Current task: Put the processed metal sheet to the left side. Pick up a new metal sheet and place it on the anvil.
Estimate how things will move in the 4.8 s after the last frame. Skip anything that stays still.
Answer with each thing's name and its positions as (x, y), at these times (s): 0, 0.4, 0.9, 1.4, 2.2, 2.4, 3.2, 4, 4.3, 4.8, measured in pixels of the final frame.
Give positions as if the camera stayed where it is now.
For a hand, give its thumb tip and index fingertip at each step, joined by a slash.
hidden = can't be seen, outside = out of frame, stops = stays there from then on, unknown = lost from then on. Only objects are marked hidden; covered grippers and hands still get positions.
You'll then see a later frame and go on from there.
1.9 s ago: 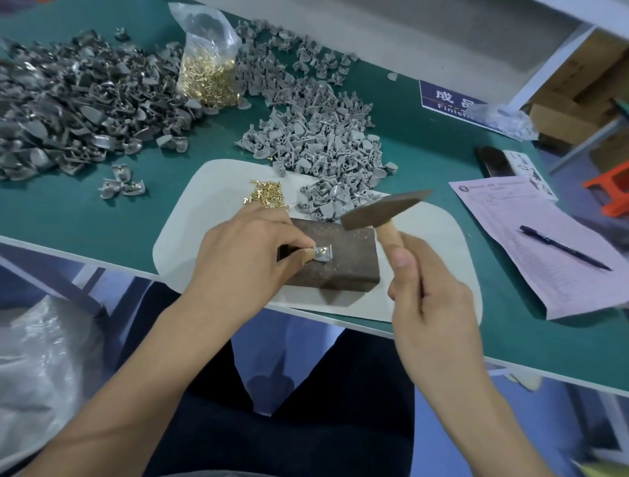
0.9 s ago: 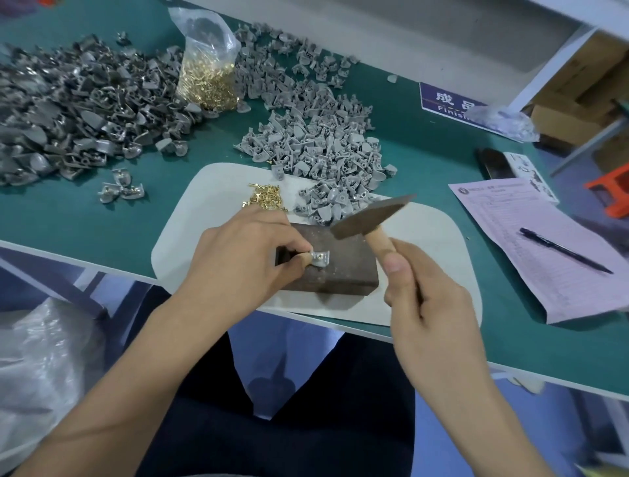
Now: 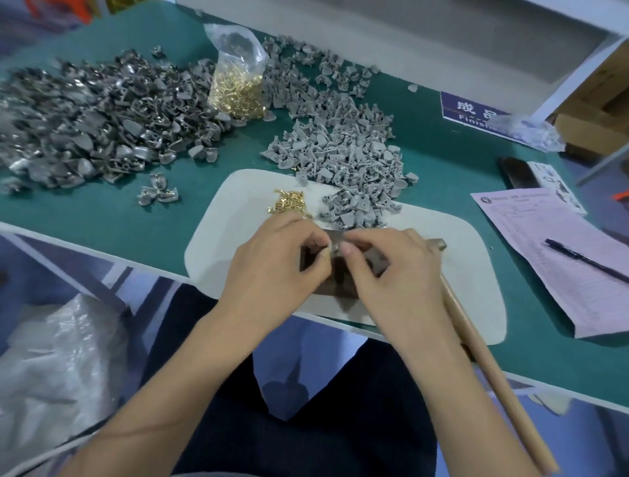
small gray metal piece: (334, 250) (195, 219) hidden hidden hidden hidden hidden hidden hidden hidden
small gray metal piece: hidden hidden hidden hidden (348, 213) (363, 223) (361, 260) (351, 267) stops
left hand: (327, 251)/(324, 250) (190, 223)/(188, 224) (181, 212)/(184, 210) (272, 212)/(269, 194) (347, 203)/(346, 226) (355, 205)/(351, 224) (356, 253)/(357, 249) (342, 266)/(349, 258) (356, 264)/(353, 259) (357, 265)/(352, 260)
right hand: (347, 244)/(343, 235) (201, 210)/(196, 213) (193, 183)/(190, 186) (325, 206)/(321, 204) (353, 222)/(350, 212) (376, 229)/(375, 225) (383, 250)/(382, 253) (360, 264)/(365, 273) (365, 264)/(366, 272) (360, 268)/(361, 271)

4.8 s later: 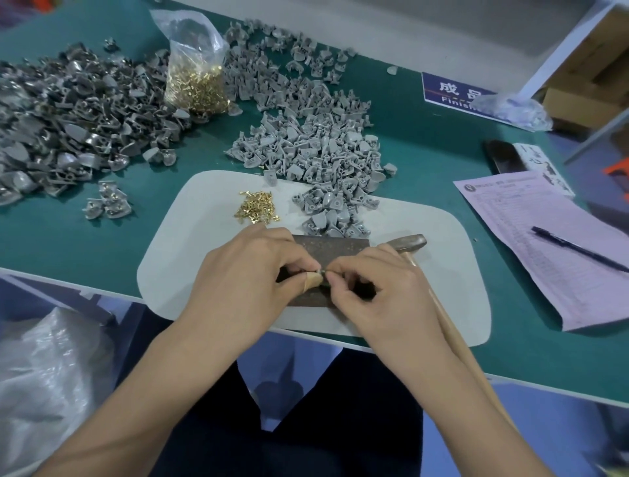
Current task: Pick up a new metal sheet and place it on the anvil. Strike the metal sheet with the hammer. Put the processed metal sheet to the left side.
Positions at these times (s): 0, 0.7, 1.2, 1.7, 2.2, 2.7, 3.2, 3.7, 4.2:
wooden-handled hammer: (409, 260) (426, 248) (392, 267) (402, 257) (398, 255) (435, 253) (430, 270) stops
small gray metal piece: (323, 277) (331, 275) (333, 273) (332, 273) (331, 273) (340, 273) (304, 241) (187, 238) (119, 232)
left hand: (324, 275)/(319, 269) (325, 271)/(324, 269) (325, 273)/(323, 269) (324, 273)/(322, 269) (324, 270)/(322, 267) (328, 272)/(328, 272) (296, 243)/(306, 249) (174, 242)/(174, 244) (105, 239)/(104, 237)
right hand: (330, 276)/(331, 279) (435, 255)/(415, 281) (397, 275)/(384, 265) (408, 271)/(396, 255) (408, 265)/(396, 250) (443, 278)/(440, 245) (353, 248)/(345, 230) (190, 240)/(187, 231) (119, 224)/(123, 217)

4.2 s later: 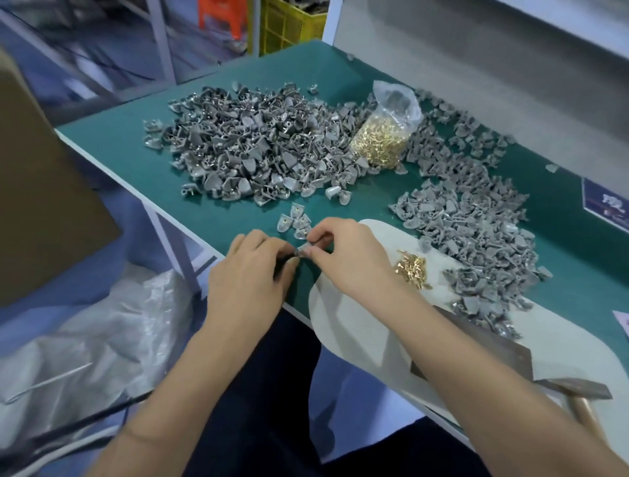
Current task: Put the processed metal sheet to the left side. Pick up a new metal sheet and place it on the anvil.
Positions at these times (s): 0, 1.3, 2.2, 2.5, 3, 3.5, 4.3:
small gray metal piece: hidden hidden (405, 272) (389, 296) (495, 373) (487, 369) (488, 369)
left hand: (295, 256)/(290, 253) (436, 242)/(432, 236) (395, 283)/(411, 270) (382, 300)/(388, 292) (479, 371)/(489, 362) (491, 373)/(490, 362) (488, 368)/(488, 363)
right hand: (303, 246)/(307, 241) (498, 268)/(484, 276) (439, 283)/(439, 283) (448, 280)/(445, 283) (530, 368)/(532, 360) (492, 369)/(490, 366) (498, 365)/(489, 361)

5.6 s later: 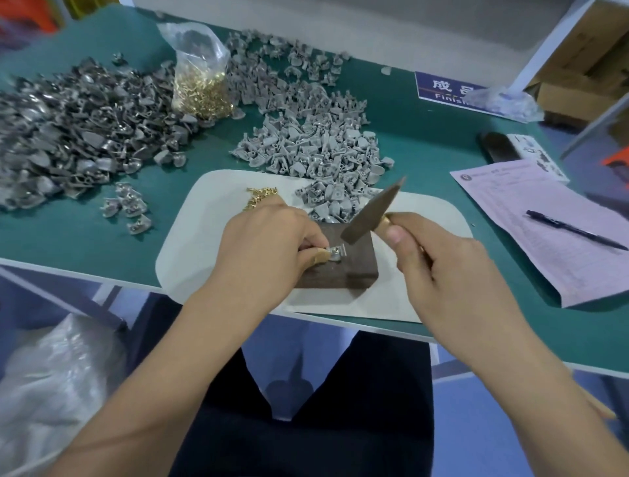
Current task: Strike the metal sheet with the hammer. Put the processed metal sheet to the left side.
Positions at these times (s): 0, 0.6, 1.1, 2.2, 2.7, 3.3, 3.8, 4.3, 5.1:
wooden-handled hammer: (381, 226) (380, 217) (372, 233) (417, 241) (423, 247) stops
small gray metal piece: (335, 254) (337, 253) (336, 253) (317, 225) (186, 232) (150, 220) (119, 210) stops
left hand: (332, 248)/(325, 244) (329, 248)/(325, 245) (329, 246)/(323, 243) (309, 233)/(308, 234) (167, 239)/(163, 237) (135, 233)/(134, 229) (274, 207)/(281, 207) (312, 207)/(331, 193) (274, 202)/(268, 191)
right hand: (396, 226)/(382, 227) (390, 223)/(376, 217) (383, 235)/(372, 230) (418, 246)/(422, 252) (186, 235)/(175, 226) (197, 174)/(197, 187) (347, 202)/(346, 205) (350, 193)/(347, 201) (323, 187)/(321, 194)

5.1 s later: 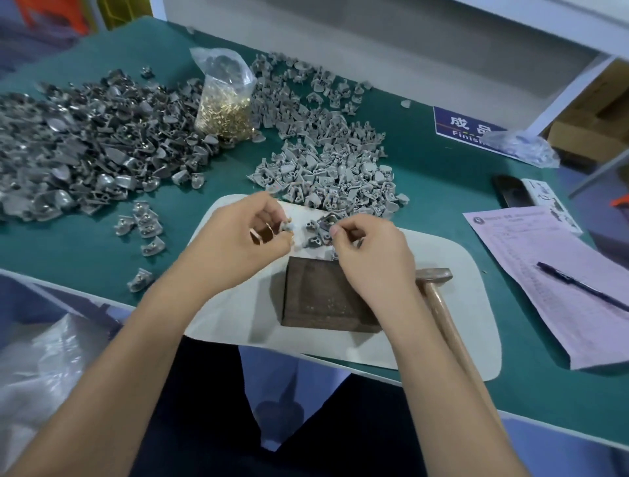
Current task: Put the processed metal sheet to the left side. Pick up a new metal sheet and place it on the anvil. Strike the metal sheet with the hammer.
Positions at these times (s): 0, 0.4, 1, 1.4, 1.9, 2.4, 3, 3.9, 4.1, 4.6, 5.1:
wooden-handled hammer: (434, 300) (434, 300) (434, 300) (434, 300) (434, 300) (434, 300) (434, 300) (437, 294) (438, 275) (398, 296) (398, 299)
small gray metal piece: (286, 227) (234, 243) (194, 245) (221, 251) (322, 280) (356, 299) (355, 296) (363, 301) stops
left hand: (289, 238)/(284, 227) (244, 246)/(236, 240) (205, 250)/(202, 245) (232, 257)/(229, 246) (315, 282)/(315, 276) (352, 297)/(354, 293) (351, 295)/(355, 292) (352, 294)/(351, 292) stops
right hand: (339, 225)/(336, 231) (287, 237)/(283, 236) (263, 235)/(255, 221) (260, 233)/(259, 235) (346, 250)/(342, 246) (360, 295)/(354, 295) (361, 290)/(352, 296) (444, 307)/(452, 311) (450, 288)/(434, 301) (414, 310)/(394, 314) (422, 304)/(400, 307)

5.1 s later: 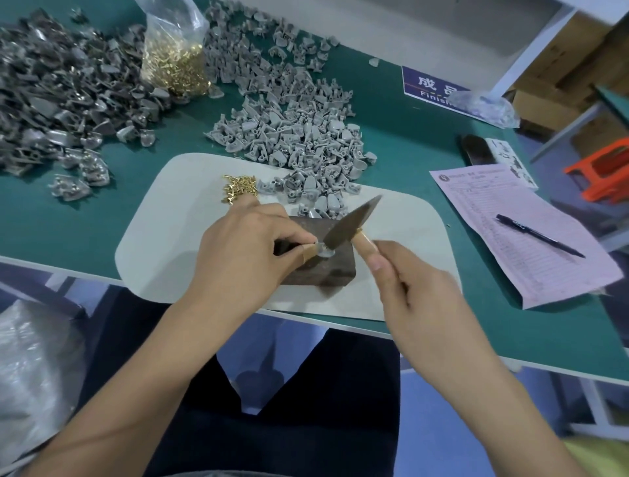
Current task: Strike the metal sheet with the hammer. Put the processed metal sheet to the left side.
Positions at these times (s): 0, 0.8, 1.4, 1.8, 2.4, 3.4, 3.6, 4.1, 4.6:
wooden-handled hammer: (363, 244) (389, 240) stops
small gray metal piece: (325, 250) (320, 237) (137, 211) (70, 196) (68, 182) stops
left hand: (320, 244)/(315, 242) (311, 237)/(309, 237) (135, 212)/(137, 209) (73, 208)/(70, 200) (161, 199)/(165, 191) (274, 165)/(283, 172) (280, 160)/(287, 166) (256, 217)/(282, 209) (281, 224)/(307, 191)
right hand: (385, 246)/(366, 253) (393, 252)/(398, 237) (156, 206)/(150, 211) (92, 189)/(91, 193) (234, 161)/(226, 165) (277, 189)/(276, 166) (293, 174)/(288, 161) (310, 161)/(307, 161) (340, 177)/(337, 178)

